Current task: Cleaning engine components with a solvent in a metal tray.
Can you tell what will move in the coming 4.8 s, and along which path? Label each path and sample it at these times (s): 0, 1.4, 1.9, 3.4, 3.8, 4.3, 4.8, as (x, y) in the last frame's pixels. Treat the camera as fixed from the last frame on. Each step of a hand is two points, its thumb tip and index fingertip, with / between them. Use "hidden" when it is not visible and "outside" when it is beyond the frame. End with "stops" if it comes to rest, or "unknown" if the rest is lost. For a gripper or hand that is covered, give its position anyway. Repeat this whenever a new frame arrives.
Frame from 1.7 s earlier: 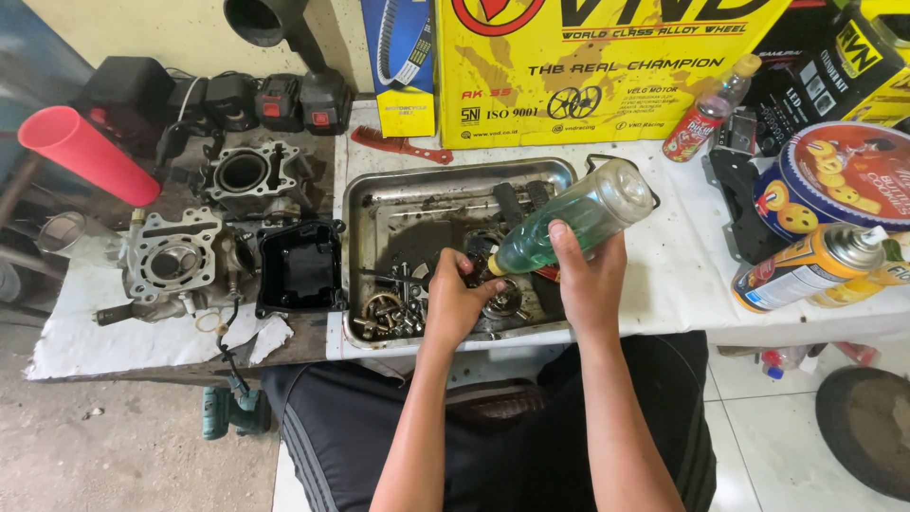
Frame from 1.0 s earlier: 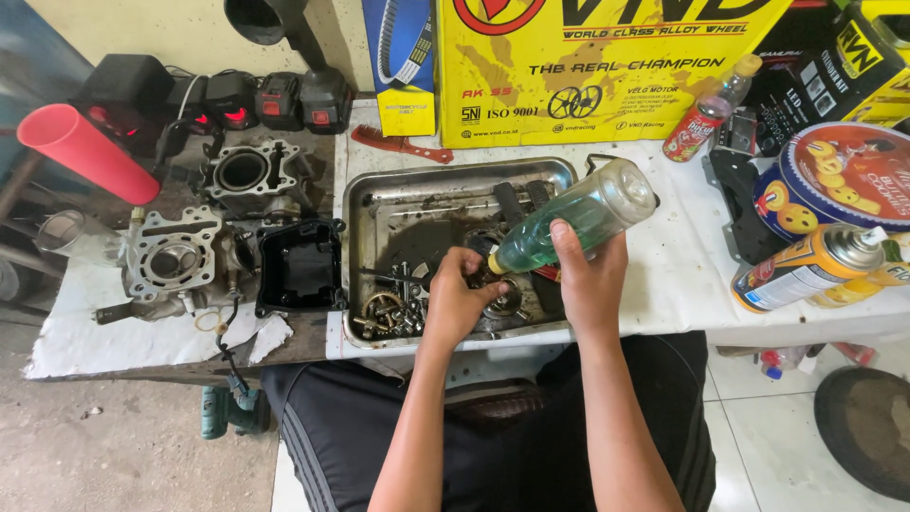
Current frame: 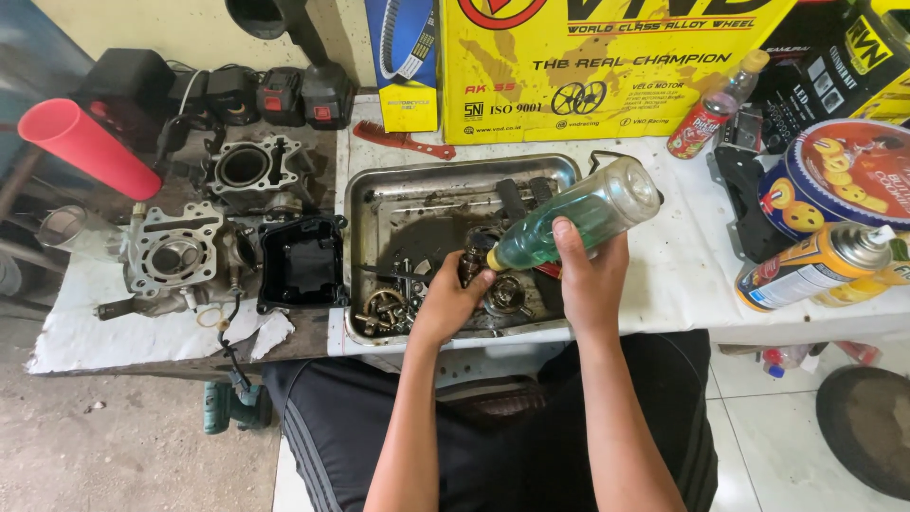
left hand: (490, 275)/(473, 258) (480, 266)/(470, 250) (459, 258)/(470, 250) (462, 250)/(448, 251) (458, 249)/(444, 251) (460, 250)/(449, 251) (453, 247)/(441, 256)
right hand: (545, 225)/(581, 198) (551, 228)/(586, 199) (544, 230)/(576, 197) (538, 234)/(567, 203) stops

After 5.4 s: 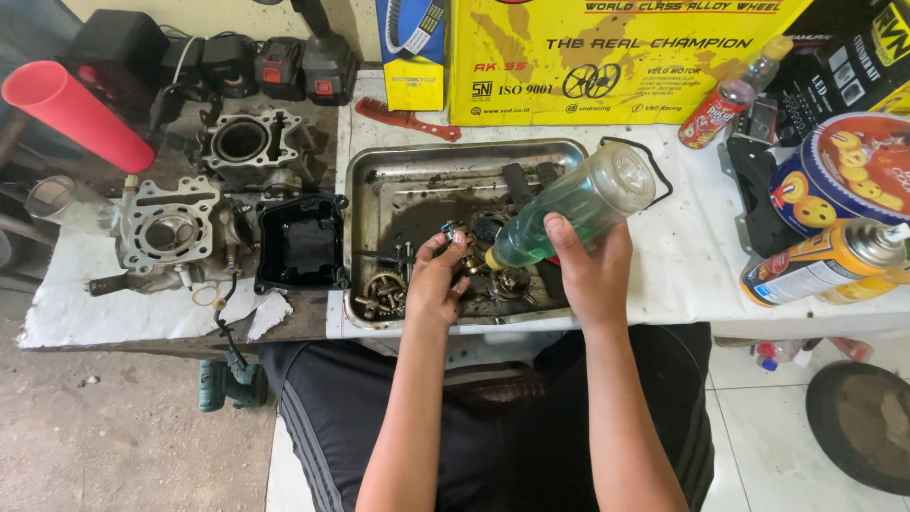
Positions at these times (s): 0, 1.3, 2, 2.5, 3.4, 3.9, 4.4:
clear plastic bottle of green solvent with yellow cap: (572, 208) (590, 218) (578, 221) (584, 207) (589, 201) stops
metal camshaft with bearing: (462, 246) (463, 249) (470, 265) (470, 256) stops
left hand: (461, 231)/(446, 238) (487, 240)/(481, 224) (472, 238)/(473, 228) (490, 263)/(469, 242) (491, 270)/(472, 219) (498, 273)/(484, 243) (493, 267)/(472, 247)
right hand: (541, 222)/(569, 190) (627, 195)/(598, 213) (613, 194)/(583, 214) (589, 189)/(605, 189) (581, 200)/(613, 184) stops

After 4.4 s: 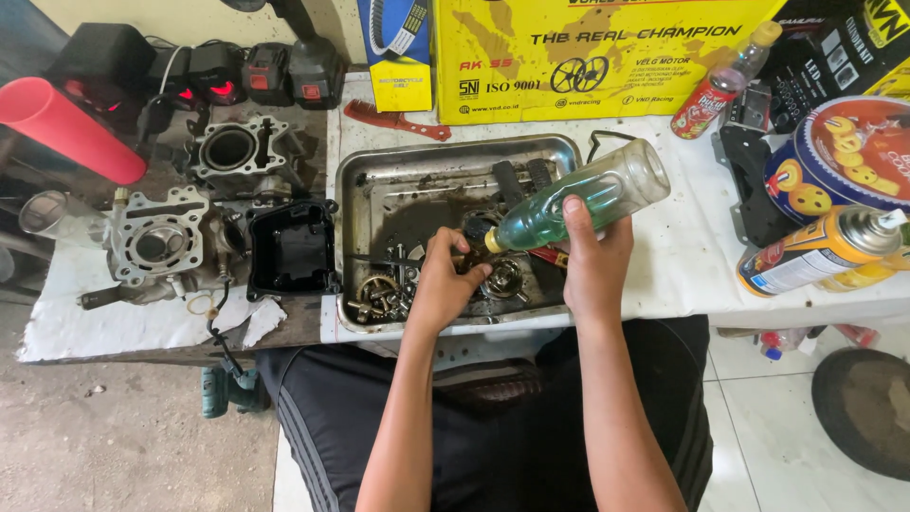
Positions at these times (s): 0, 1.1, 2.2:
left hand: (487, 268)/(466, 249) (493, 272)/(479, 226) (490, 270)/(463, 249)

